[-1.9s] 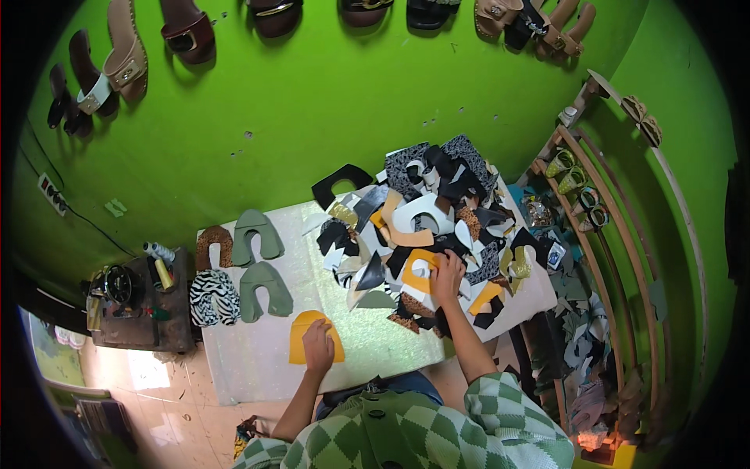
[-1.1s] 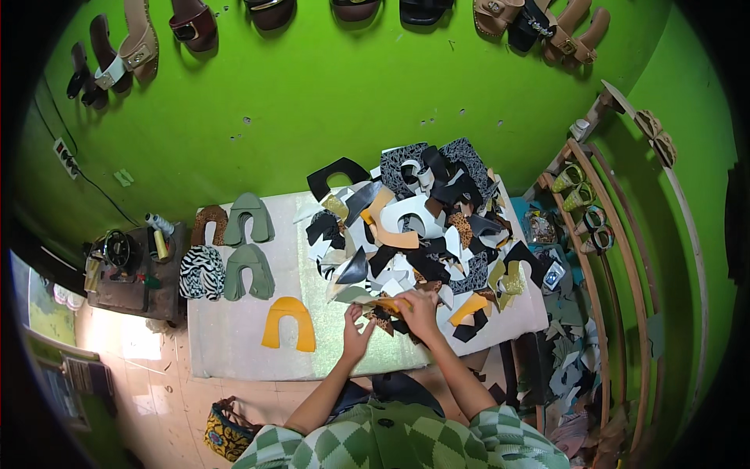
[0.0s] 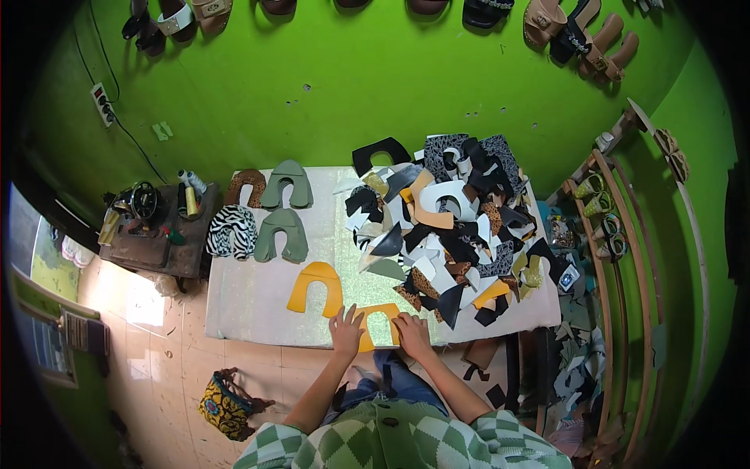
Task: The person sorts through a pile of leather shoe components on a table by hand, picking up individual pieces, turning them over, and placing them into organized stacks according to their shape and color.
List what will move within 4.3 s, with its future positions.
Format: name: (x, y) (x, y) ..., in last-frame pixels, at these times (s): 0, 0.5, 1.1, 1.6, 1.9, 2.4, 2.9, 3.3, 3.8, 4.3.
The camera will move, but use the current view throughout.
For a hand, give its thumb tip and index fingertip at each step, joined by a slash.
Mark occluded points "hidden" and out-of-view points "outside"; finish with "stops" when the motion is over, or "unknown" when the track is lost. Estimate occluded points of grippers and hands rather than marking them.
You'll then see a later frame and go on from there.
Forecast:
yellow U-shaped leather piece: hidden hidden hidden hidden hidden hidden (459, 233) (442, 237) stops
white U-shaped leather piece: (446, 195) (446, 195) (476, 183) (517, 188) (495, 193) stops
tan-backed curved leather piece: (425, 212) (429, 213) (434, 204) (475, 187) (497, 219) (497, 219) (475, 198) (456, 181) (462, 186) (462, 186)
left hand: (363, 331)/(363, 312) (366, 296)/(361, 278) (365, 282)/(360, 264) (369, 286)/(366, 269) (375, 282)/(373, 265) (374, 290)/(370, 272) (382, 289)/(379, 272) (377, 289)/(374, 272) (361, 296)/(355, 280) (375, 283)/(367, 269)
right hand: (401, 330)/(395, 319) (404, 218)/(399, 200) (443, 198)/(443, 194) (488, 184)/(490, 178) (447, 215)/(458, 202) (461, 218)/(465, 210) (483, 233)/(487, 228) (445, 201)/(442, 196) (429, 218)/(433, 211) (408, 244)/(407, 245)

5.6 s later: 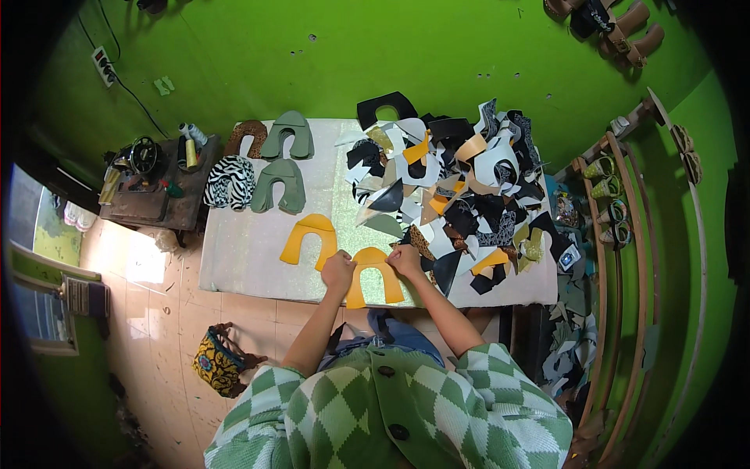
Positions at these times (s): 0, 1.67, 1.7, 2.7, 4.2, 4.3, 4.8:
yellow U-shaped leather piece: (374, 270) hidden hidden (376, 270) (321, 241) (323, 242) hidden
yellow half-moon leather piece: (370, 256) (370, 255) (370, 255) (370, 256) (318, 224) stops
left hand: (355, 263)/(348, 261) (363, 283)/(360, 263) (363, 283)/(361, 263) (365, 282)/(351, 262) (305, 228)/(300, 226) (305, 230)/(300, 228) (314, 255)/(314, 231)
right hand: (384, 260)/(390, 259) (390, 274)/(383, 261) (391, 273)/(384, 261) (396, 267)/(392, 262) (336, 237)/(341, 238) (338, 239)/(343, 239) (325, 255)/(324, 232)

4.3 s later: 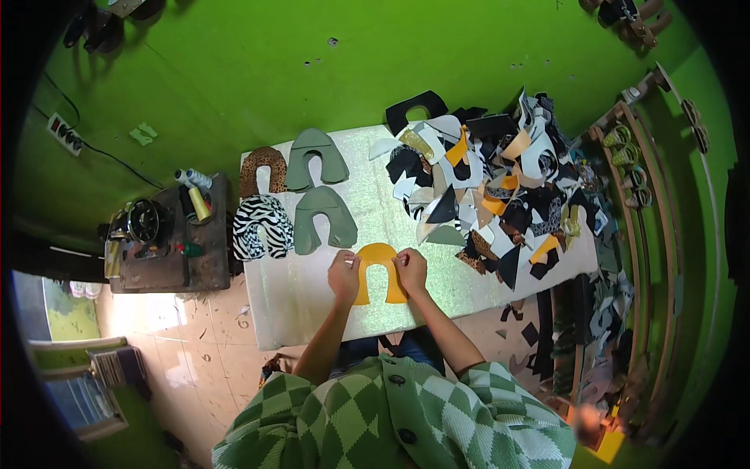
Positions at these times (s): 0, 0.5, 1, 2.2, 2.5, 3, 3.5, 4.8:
yellow U-shaped leather piece: (498, 197) (498, 197) (498, 197) (495, 264) (453, 276) stops
yellow half-moon leather piece: hidden hidden hidden hidden hidden hidden (479, 200) (446, 258)
left hand: (358, 258)/(352, 257) (374, 282)/(368, 257) (375, 279)/(367, 254) (429, 255)/(422, 227) (414, 262)/(420, 244) (415, 284)/(422, 269) (428, 273)/(429, 258) (433, 270)/(430, 257)
right hand: (395, 259)/(400, 258) (387, 279)/(381, 257) (387, 279)/(381, 257) (505, 249)/(499, 242) (470, 263)/(464, 258) (475, 192)/(476, 182) (473, 188)/(476, 187) (459, 263)/(460, 260)

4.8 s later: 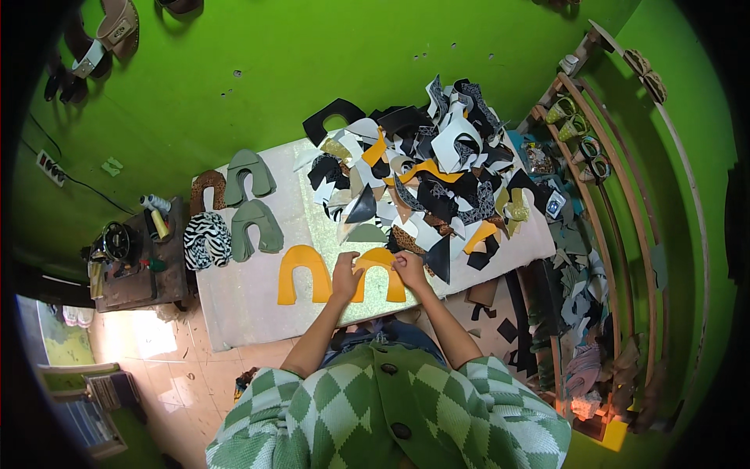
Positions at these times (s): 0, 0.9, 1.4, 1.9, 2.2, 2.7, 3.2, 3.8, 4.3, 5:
right hand: (391, 261)/(392, 258) (388, 262)/(391, 258) (387, 261)/(391, 258) (386, 260)/(391, 259) (386, 260)/(391, 259) (389, 262)/(393, 258) (391, 261)/(396, 259) (393, 258)/(397, 255) (387, 273)/(377, 259) (404, 276)/(396, 264)

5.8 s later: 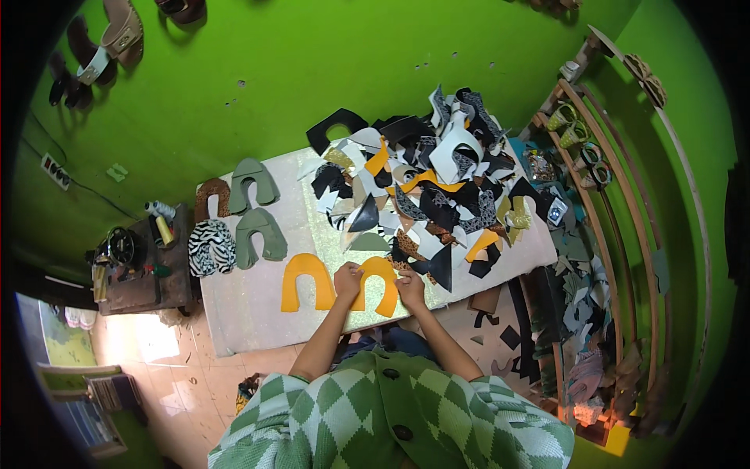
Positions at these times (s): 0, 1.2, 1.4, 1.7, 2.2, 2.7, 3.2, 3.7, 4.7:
yellow U-shaped leather piece: (376, 278) (306, 274) stops
yellow half-moon leather piece: (377, 266) (306, 262) stops
yellow U-shaped leather piece: (377, 161) (377, 161) (377, 161) (377, 161) (376, 161) (391, 170) (428, 264) (387, 260) (381, 287)
left hand: (363, 271)/(356, 269) (294, 275)/(287, 264) (306, 288)/(298, 270) (304, 291)/(297, 272) (300, 291)/(290, 274) (320, 275)/(307, 257) (384, 262)/(378, 245) (368, 286)/(365, 280) (364, 294)/(364, 275)
right hand: (392, 280)/(399, 274) (329, 277)/(325, 265) (330, 285)/(320, 273) (341, 252)/(331, 246) (370, 172)/(385, 164) (400, 178)/(394, 176) (443, 248)/(432, 249) (414, 289)/(418, 283) (398, 276)/(392, 275)

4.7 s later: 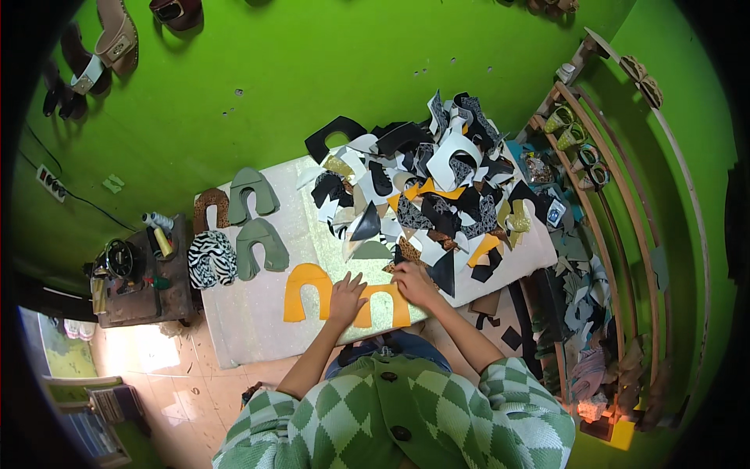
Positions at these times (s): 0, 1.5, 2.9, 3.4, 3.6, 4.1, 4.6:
left hand: (366, 301)/(365, 283) (356, 227)/(354, 205) (363, 284)/(361, 279) (364, 283)/(357, 280) (364, 283)/(357, 281) (362, 287)/(358, 280) (368, 304)/(360, 285)
right hand: (399, 283)/(393, 281) (384, 177)/(386, 172) (384, 279)/(387, 271) (387, 278)/(391, 272) (387, 279)/(390, 273) (386, 280)/(384, 275) (384, 297)/(372, 282)

